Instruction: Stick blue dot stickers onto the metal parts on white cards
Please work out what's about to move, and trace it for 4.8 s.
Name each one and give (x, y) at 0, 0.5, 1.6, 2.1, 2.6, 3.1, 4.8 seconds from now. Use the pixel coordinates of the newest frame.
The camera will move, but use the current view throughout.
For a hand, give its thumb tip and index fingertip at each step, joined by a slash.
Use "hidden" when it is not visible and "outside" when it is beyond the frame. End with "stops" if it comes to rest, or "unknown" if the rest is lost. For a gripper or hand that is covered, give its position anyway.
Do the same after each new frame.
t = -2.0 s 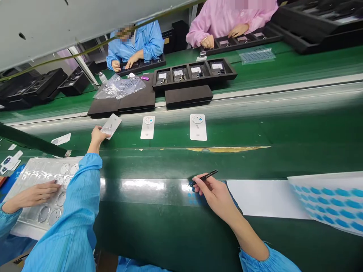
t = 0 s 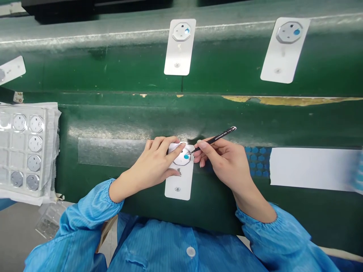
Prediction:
black tweezers: (213, 140) (213, 140) (216, 141) (233, 146) (242, 147) (241, 147) (307, 141)
white card with round metal part: (179, 172) (180, 171) (185, 175) (196, 189) (207, 199) (226, 231) outside
blue dot sticker: (186, 157) (187, 157) (191, 159) (200, 168) hidden hidden hidden
left hand: (177, 172)/(185, 148) (178, 171)/(187, 146) (187, 184)/(183, 160) (185, 183)/(182, 157) (181, 181)/(181, 155) (183, 188)/(189, 167) (145, 80)/(146, 60)
right hand: (197, 142)/(195, 149) (197, 142)/(195, 149) (200, 143)/(196, 147) (219, 146)/(208, 148) (233, 148)/(211, 149) (236, 150)/(211, 148) (299, 136)/(262, 134)

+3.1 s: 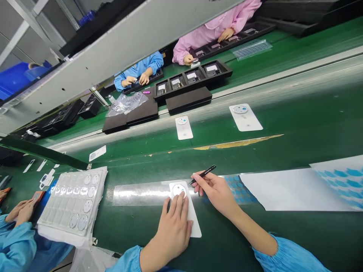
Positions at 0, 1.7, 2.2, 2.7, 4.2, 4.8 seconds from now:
black tweezers: (202, 175) (229, 167) (227, 167) (226, 164) (200, 179) (201, 179)
white card with round metal part: (185, 209) (143, 137) stops
white card with round metal part: (98, 153) (98, 153) (104, 152) (104, 145) (186, 206) (186, 205)
left hand: (192, 222)/(190, 199) (153, 148)/(153, 140) (108, 150)/(103, 151) (105, 144)/(95, 143) (188, 209)/(188, 188) (188, 207)/(189, 188)
right hand: (193, 175)/(192, 179) (218, 164)/(214, 167) (215, 164)/(213, 167) (215, 162)/(213, 165) (191, 180)/(195, 189) (191, 180)/(195, 188)

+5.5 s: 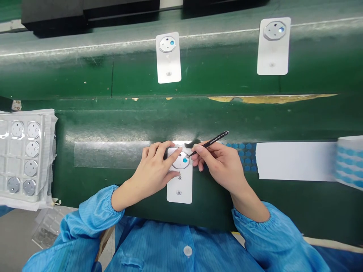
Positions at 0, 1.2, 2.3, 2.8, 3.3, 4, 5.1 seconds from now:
black tweezers: (208, 144) (225, 142) (239, 150) (237, 150) (239, 147) stops
white card with round metal part: (180, 175) (183, 177) (194, 182) (196, 187) (201, 190) (181, 204) (180, 64)
left hand: (176, 171)/(181, 151) (176, 175)/(183, 161) (180, 177)/(185, 159) (183, 182)/(184, 162) (185, 186)/(195, 168) (174, 208)/(184, 191) (127, 89)/(128, 74)
right hand: (195, 146)/(192, 153) (211, 143)/(205, 147) (225, 151)/(213, 153) (226, 151)/(212, 153) (232, 147)/(212, 149) (236, 149)/(213, 150) (224, 151)/(208, 148)

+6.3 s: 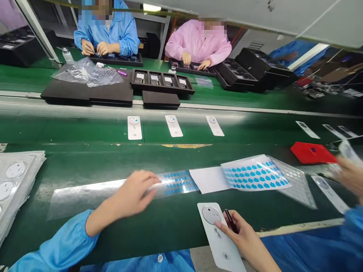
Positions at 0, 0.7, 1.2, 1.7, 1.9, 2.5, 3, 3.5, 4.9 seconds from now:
black tweezers: (231, 221) (178, 180) (178, 181) (172, 177) (165, 175) (164, 175) (163, 175) (164, 175) (167, 174)
white card with round metal part: (221, 236) (151, 211) (152, 215) (153, 218) (153, 219) (155, 220) (155, 220) (155, 219) (149, 212)
clear strip of blue dot stickers: (125, 193) (137, 186) stops
left hand: (154, 190)/(163, 184) (147, 203)/(150, 186) (150, 201)/(149, 188) (151, 202)/(150, 192) (152, 203)/(150, 192) (153, 203)/(149, 190) (153, 203)/(149, 189) (153, 203)/(149, 188) (149, 208)/(153, 192)
right hand: (214, 217)/(222, 221) (173, 182)/(170, 184) (172, 184)/(171, 188) (166, 178)/(166, 184) (158, 177)/(159, 183) (156, 177)/(158, 183) (156, 177)/(157, 184) (156, 177)/(157, 183) (161, 176)/(160, 179)

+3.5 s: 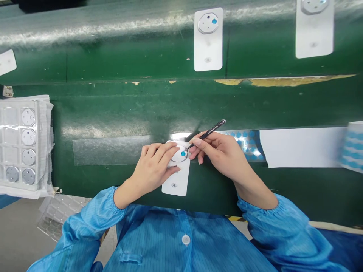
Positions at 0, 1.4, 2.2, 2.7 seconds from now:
black tweezers: (205, 135) (215, 134) (184, 171) (182, 172)
left hand: (179, 167)/(177, 149) (174, 170)/(182, 153) (180, 171)/(173, 168) (181, 171)/(172, 169)
right hand: (191, 138)/(190, 145) (204, 138)/(196, 140) (193, 167)/(181, 156) (192, 168)/(182, 157)

